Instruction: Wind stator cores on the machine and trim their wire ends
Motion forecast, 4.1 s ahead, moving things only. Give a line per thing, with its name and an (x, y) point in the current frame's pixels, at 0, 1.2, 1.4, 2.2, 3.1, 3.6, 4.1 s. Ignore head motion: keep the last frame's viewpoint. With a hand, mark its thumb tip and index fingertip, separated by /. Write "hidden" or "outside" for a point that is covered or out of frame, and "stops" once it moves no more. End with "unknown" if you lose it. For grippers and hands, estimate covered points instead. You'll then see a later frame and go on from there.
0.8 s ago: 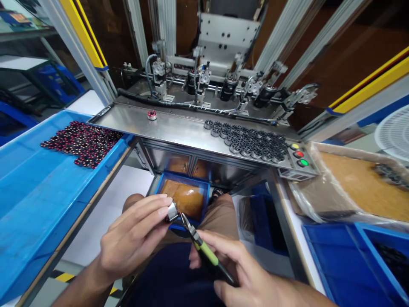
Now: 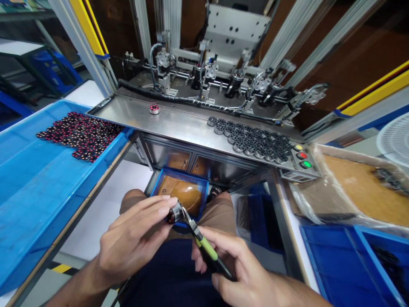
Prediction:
green-handled wire cutters: (204, 242) (198, 160) (183, 115) (180, 117) (181, 122) stops
stator wound with red wire: (174, 212) (80, 207) (49, 172) (65, 146) hidden hidden hidden
stator wound with red wire: (154, 108) (154, 108) (154, 108) (154, 108) (151, 105) (159, 195) (174, 209)
left hand: (165, 218)/(173, 208) (79, 208)/(67, 185) (62, 172)/(45, 162) (75, 140)/(68, 134) (156, 109)/(146, 95) (159, 203)/(161, 188) (178, 222)/(175, 198)
right hand: (216, 281)/(192, 226) (200, 171)/(191, 145) (186, 126)/(186, 111) (181, 124)/(184, 119) (179, 123)/(183, 118) (179, 207)/(187, 208) (210, 248)/(206, 237)

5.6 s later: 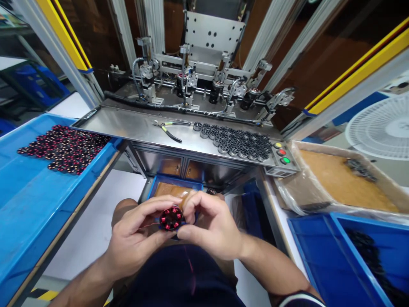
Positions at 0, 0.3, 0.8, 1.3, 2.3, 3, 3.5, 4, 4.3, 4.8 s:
stator wound with red wire: (171, 218) (167, 210) (168, 222) (167, 221) (162, 221) (160, 222) (162, 229) (169, 227) (166, 222) (168, 216)
left hand: (171, 228)/(172, 205) (173, 232)/(172, 195) (170, 229)/(168, 209) (169, 229)/(167, 208) (168, 230)/(164, 206) (165, 230)/(162, 205) (171, 245)/(171, 214) (174, 246)/(176, 211) (176, 235)/(164, 209) (166, 238)/(174, 199)
right hand: (179, 232)/(192, 220) (181, 215)/(186, 221) (177, 228)/(182, 222) (176, 228)/(185, 211) (179, 222)/(179, 224) (179, 227)/(175, 228) (176, 258)/(170, 227) (179, 246)/(171, 247) (184, 236)/(176, 230) (184, 218)/(178, 221)

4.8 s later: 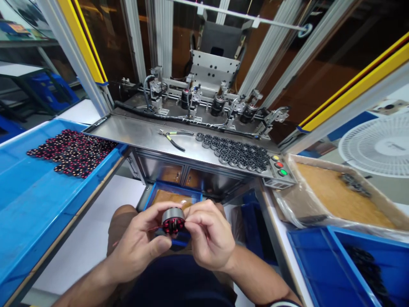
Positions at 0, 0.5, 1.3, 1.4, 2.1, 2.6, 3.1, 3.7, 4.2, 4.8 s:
stator wound with red wire: (173, 221) (177, 220) (176, 229) (179, 233) (178, 233) (179, 242) (180, 229) (179, 222) (181, 226) (178, 223)
left hand: (172, 241)/(178, 205) (153, 236)/(170, 219) (180, 247)/(172, 221) (181, 245)/(173, 222) (172, 245)/(172, 223) (172, 208)/(191, 240) (179, 237)/(185, 216) (176, 264)/(168, 222) (170, 239)/(186, 222) (174, 224)/(189, 225)
right hand: (189, 222)/(184, 225) (193, 220)/(189, 225) (191, 220)/(191, 233) (191, 217)/(192, 233) (187, 218)/(189, 230) (190, 246)/(187, 245) (196, 249)/(212, 202) (195, 224)/(188, 228) unknown

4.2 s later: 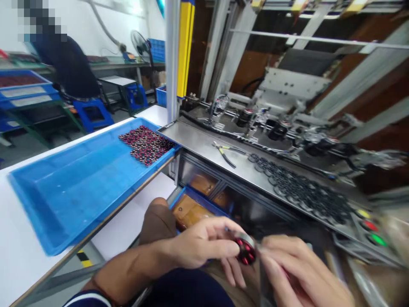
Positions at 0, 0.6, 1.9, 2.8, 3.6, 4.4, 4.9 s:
stator wound with red wire: (245, 249) (244, 245) (239, 228) (253, 250) (240, 243) (234, 262) (211, 210)
left hand: (236, 257)/(246, 246) (237, 243)/(250, 251) (239, 245)/(239, 225) (243, 274)/(241, 212) (239, 260)/(249, 233) (220, 266)/(250, 261) (210, 220)/(214, 202)

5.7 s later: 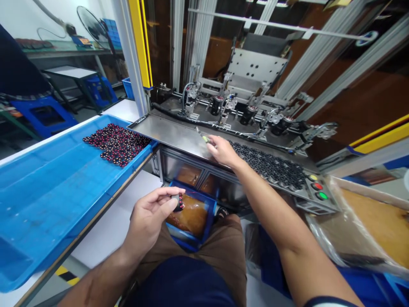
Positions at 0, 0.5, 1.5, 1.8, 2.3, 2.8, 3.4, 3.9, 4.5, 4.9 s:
green-handled wire cutters: (206, 139) (231, 231) (224, 235) (225, 237) (226, 234) (227, 235) (242, 231) (243, 243) (237, 239) (235, 242)
stator wound with red wire: (177, 202) (195, 198) (199, 206) (200, 209) (201, 213) (203, 218) (198, 213) (200, 214) (201, 217) (201, 217)
left hand: (176, 199)/(179, 191) (195, 204)/(197, 188) (199, 214)/(201, 195) (194, 213)/(201, 204) (197, 218)/(205, 208) (197, 224)/(207, 214) (191, 220)/(200, 204) (191, 222)/(206, 209) (190, 226)/(206, 211) (190, 226)/(207, 211)
right hand: (207, 144)/(206, 139) (216, 252)/(220, 219) (216, 250)/(211, 219) (216, 255)/(212, 219) (218, 254)/(211, 219) (217, 255)/(212, 217) (234, 255)/(225, 218) (244, 292)/(232, 235) (241, 288)/(223, 231) (236, 281)/(212, 247)

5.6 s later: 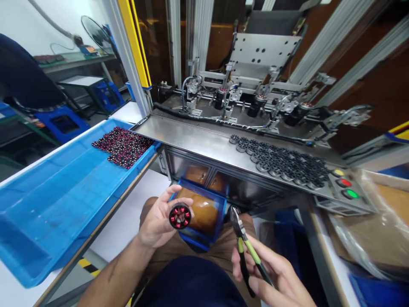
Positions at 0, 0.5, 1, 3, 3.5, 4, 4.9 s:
green-handled wire cutters: (245, 244) (243, 250) hidden hidden hidden (308, 156) hidden
stator wound with red wire: (180, 217) (184, 222) (96, 170) hidden hidden hidden hidden
left hand: (174, 224)/(179, 189) (176, 235)/(178, 191) (101, 170)/(96, 162) outside outside outside unknown
right hand: (252, 270)/(240, 231) (248, 280)/(234, 235) unknown

